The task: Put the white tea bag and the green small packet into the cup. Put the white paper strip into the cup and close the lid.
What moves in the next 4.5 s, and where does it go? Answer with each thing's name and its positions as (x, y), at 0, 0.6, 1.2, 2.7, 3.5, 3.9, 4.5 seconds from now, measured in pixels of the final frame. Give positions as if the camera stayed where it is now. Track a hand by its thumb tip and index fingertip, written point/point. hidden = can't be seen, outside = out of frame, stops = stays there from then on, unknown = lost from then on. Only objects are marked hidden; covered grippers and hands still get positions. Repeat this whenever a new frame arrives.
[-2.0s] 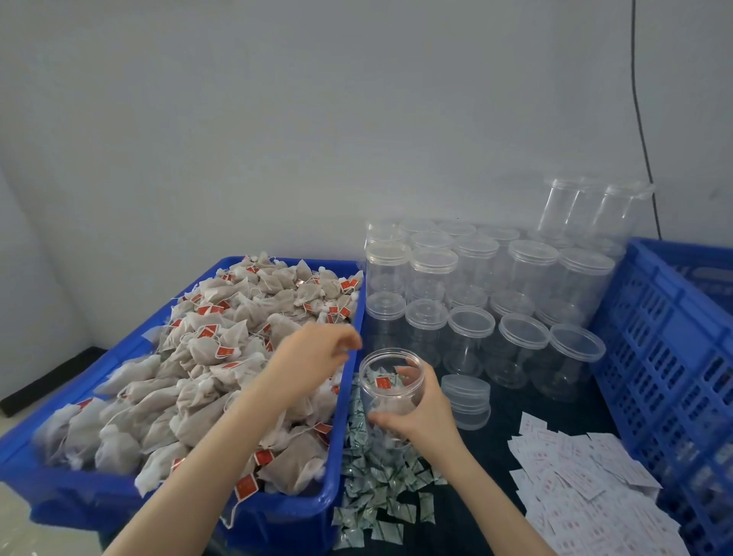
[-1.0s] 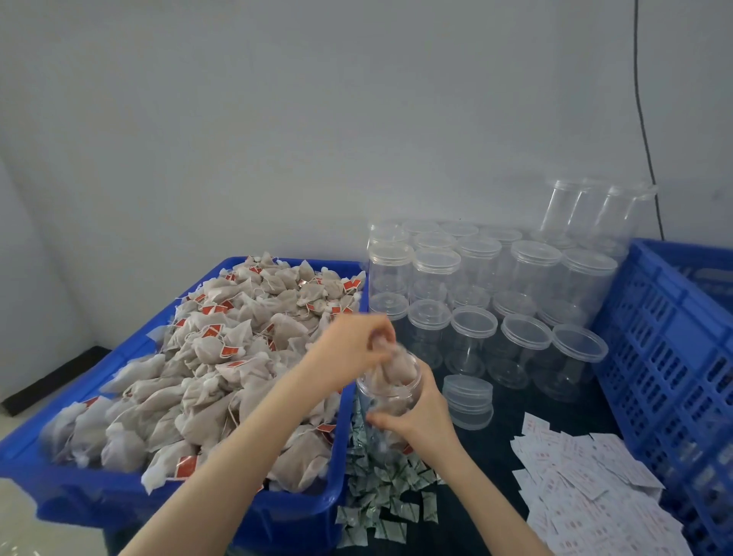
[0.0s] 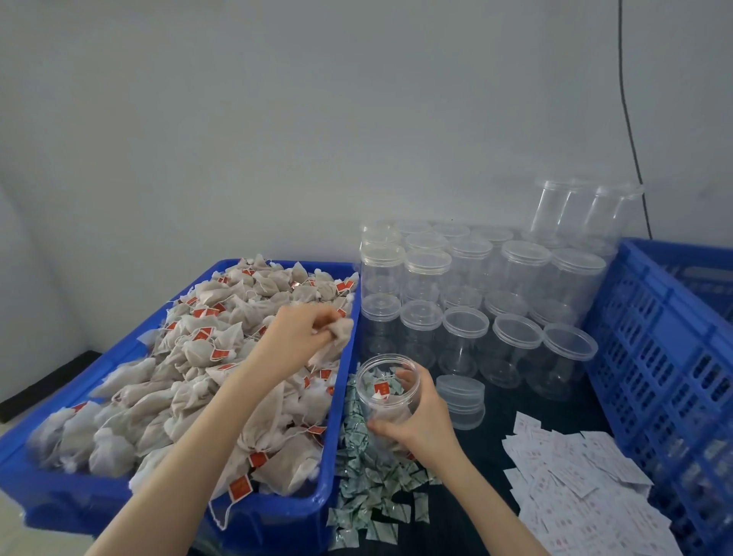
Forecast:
clear plastic cup: (388, 401) (413, 407) (471, 414) (522, 421) (610, 409) (616, 406) (590, 411)
white tea bag: (334, 337) (413, 396) (471, 418) (520, 426) (606, 418) (613, 416) (588, 417)
small green packet: hidden hidden hidden (525, 402) (613, 414) (617, 411) hidden
white paper strip: hidden hidden hidden hidden hidden (564, 452) (609, 387)
left hand: (338, 327)/(344, 328) (413, 365)/(427, 370) (420, 380)/(425, 385) (525, 400)/(528, 405) (583, 483)/(572, 451) (573, 454)/(573, 450) (588, 390)/(603, 371)
right hand: (363, 430)/(393, 368) (383, 428)/(414, 370) (443, 432)/(474, 388) (488, 436)/(525, 380) (573, 414)/(629, 372) (578, 409)/(634, 368) (549, 418)/(600, 369)

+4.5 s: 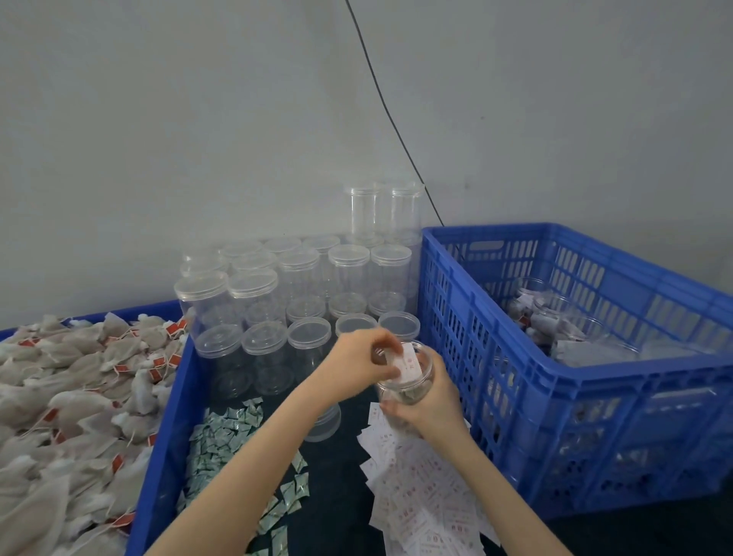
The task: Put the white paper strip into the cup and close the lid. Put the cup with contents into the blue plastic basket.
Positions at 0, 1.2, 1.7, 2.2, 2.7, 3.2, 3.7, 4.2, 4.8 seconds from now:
clear plastic cup: (404, 387) (400, 319) (445, 262) (500, 273) hidden hidden hidden hidden hidden
clear plastic cup: (258, 307) (258, 307) (258, 307) (258, 307) (258, 307) (258, 307) (258, 307) (259, 304) (325, 353)
clear plastic lid: (253, 282) (253, 282) (253, 282) (253, 282) (253, 282) (253, 282) (253, 282) (252, 279) (306, 319)
white tea bag: (403, 393) (396, 328) (443, 266) (498, 281) hidden hidden hidden hidden hidden
white paper strip: (409, 363) (400, 319) (446, 253) hidden hidden hidden hidden hidden hidden
left hand: (396, 371)/(403, 351) (409, 355)/(401, 290) (439, 293)/(411, 241) (434, 302)/(449, 288) (420, 311)/(433, 302) (401, 320)/(414, 310) (306, 328)/(314, 317) (270, 296)/(262, 270) (316, 345)/(316, 304)
right hand: (375, 405)/(406, 348) (376, 314)/(414, 249) (422, 230)/(443, 201) (479, 259)/(501, 233) (467, 310)/(466, 307) (481, 341)/(490, 335) (441, 267)/(439, 245) (311, 338)/(305, 317) (295, 371)/(311, 316)

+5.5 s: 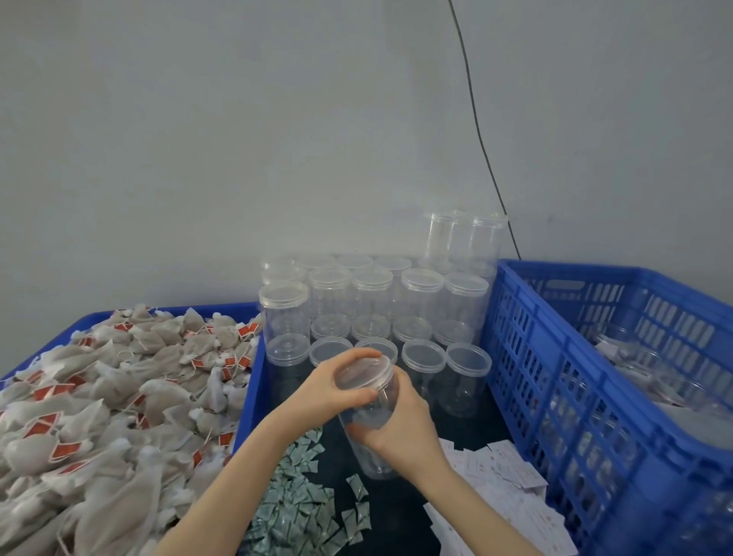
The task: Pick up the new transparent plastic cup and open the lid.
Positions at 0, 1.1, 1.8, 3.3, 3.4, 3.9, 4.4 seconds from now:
clear plastic cup: (372, 418) (379, 410) (393, 417) (384, 416) (381, 423) (410, 414) (457, 427)
clear plastic lid: (364, 374) (372, 372) (388, 376) (378, 377) (373, 386) (324, 348) (377, 395)
left hand: (380, 393)/(386, 355) (394, 384)/(364, 347) (397, 403)/(380, 344) (400, 400)/(377, 345) (395, 411)/(378, 338) (340, 342)/(326, 329) (391, 400)/(377, 367)
right hand: (339, 426)/(369, 367) (345, 419)/(394, 365) (365, 427)/(403, 366) (353, 428)/(394, 368) (355, 444)/(384, 375) (383, 436)/(423, 375) (424, 438)/(466, 390)

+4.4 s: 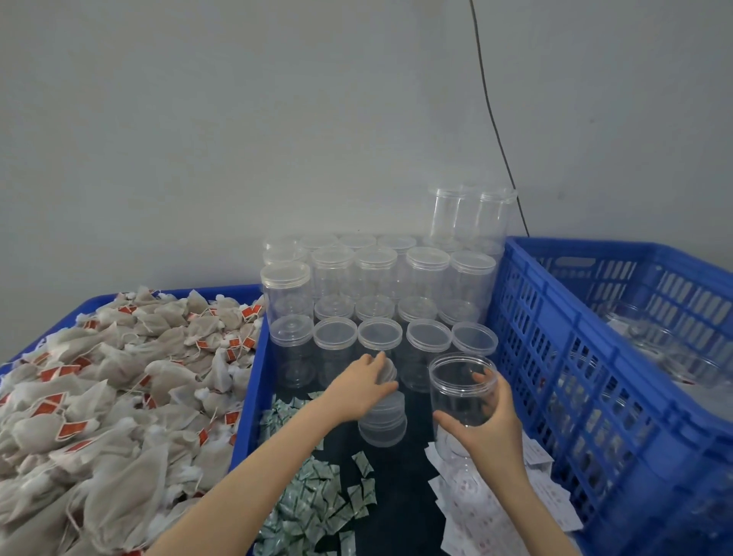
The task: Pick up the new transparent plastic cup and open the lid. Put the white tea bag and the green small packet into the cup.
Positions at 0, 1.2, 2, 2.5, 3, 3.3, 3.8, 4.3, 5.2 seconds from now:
clear plastic cup: (463, 405) (385, 430) (296, 426) (284, 429) (283, 423) (281, 428) stops
clear plastic lid: (381, 374) hidden (368, 400) stops
white tea bag: hidden hidden hidden (234, 338) (281, 449) (279, 447) (280, 448) (278, 448) hidden
white tea bag: hidden hidden hidden hidden hidden hidden hidden (236, 350) (287, 442)
left hand: (395, 379)/(382, 347) (312, 358)/(321, 349) (211, 400)/(213, 375) (229, 336)/(227, 326) (243, 356)/(253, 343) (177, 395)/(189, 388) (166, 390)/(163, 376) (220, 332)/(220, 321) (224, 403)/(222, 397)
right hand: (429, 416)/(472, 368) (355, 452)/(392, 385) (264, 457)/(303, 381) (256, 457)/(292, 388) (252, 455)/(292, 380) (248, 463)/(289, 385) (248, 467)/(291, 389) (246, 462)/(288, 388) (245, 471)/(287, 393)

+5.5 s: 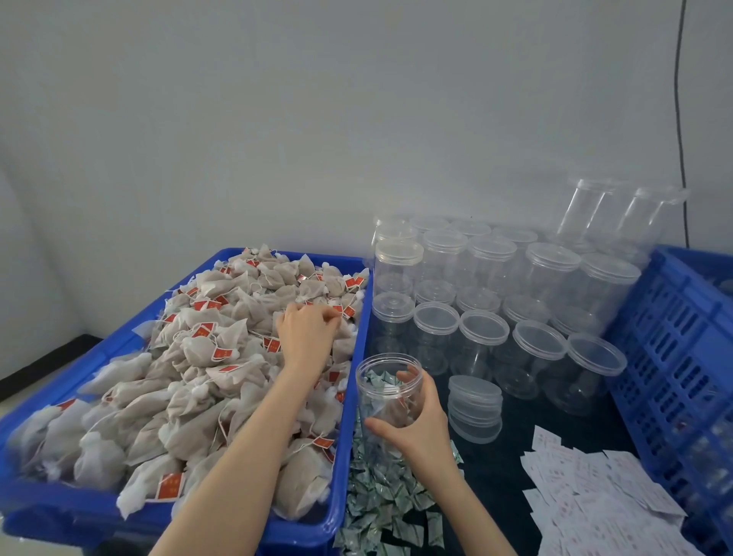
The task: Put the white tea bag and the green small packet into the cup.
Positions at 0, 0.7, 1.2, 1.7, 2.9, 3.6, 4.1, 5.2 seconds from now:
clear plastic cup: (389, 402) (387, 402) (391, 403) (394, 401) (393, 403) (406, 404) (400, 402) (407, 406)
white tea bag: hidden (391, 355) (399, 408) (402, 407) hidden hidden hidden hidden
white tea bag: hidden hidden hidden hidden hidden hidden (370, 327) (404, 405)
left hand: (334, 309)/(337, 308) (389, 336)/(397, 329) (347, 396)/(337, 395) (342, 391)/(337, 390) (402, 388)/(408, 389) (325, 409)/(335, 402) (363, 313)/(368, 306) (395, 390)/(408, 405)
right hand: (358, 426)/(400, 364) (355, 423)/(397, 362) (360, 430)/(399, 368) (363, 427)/(405, 365) (361, 432)/(403, 363) (374, 430)/(412, 373) (370, 429)/(410, 369) (374, 438)/(409, 367)

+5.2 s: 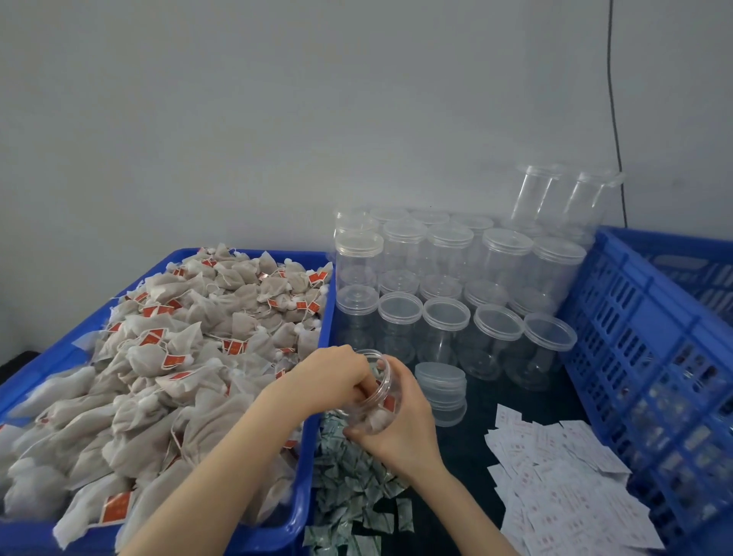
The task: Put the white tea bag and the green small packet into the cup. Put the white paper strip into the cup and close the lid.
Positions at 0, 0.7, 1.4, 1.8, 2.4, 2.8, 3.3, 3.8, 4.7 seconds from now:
clear plastic cup: (371, 398) (456, 390) (476, 403) (468, 411) (527, 413) (589, 403) (590, 399) (609, 401) (585, 398)
white tea bag: (369, 397) (451, 382) (467, 394) (459, 403) (517, 407) (577, 395) (578, 391) (593, 389) (573, 392)
small green packet: hidden hidden (399, 382) (465, 387) (526, 406) (585, 393) (586, 388) (609, 401) (585, 400)
left hand: (359, 383)/(373, 397) (375, 435)/(376, 418) (391, 383)/(399, 378) (457, 380)/(470, 370) (491, 351)/(499, 353) (513, 433)/(508, 425) (534, 447)/(527, 447) (515, 488)/(511, 480) (568, 338)/(578, 333)
right hand: (339, 433)/(372, 359) (423, 410)/(464, 357) (443, 423)/(486, 368) (438, 430)/(480, 369) (489, 438)/(534, 378) (543, 419)/(605, 372) (549, 413)/(611, 369) (567, 409)/(631, 361) (548, 410)/(604, 361)

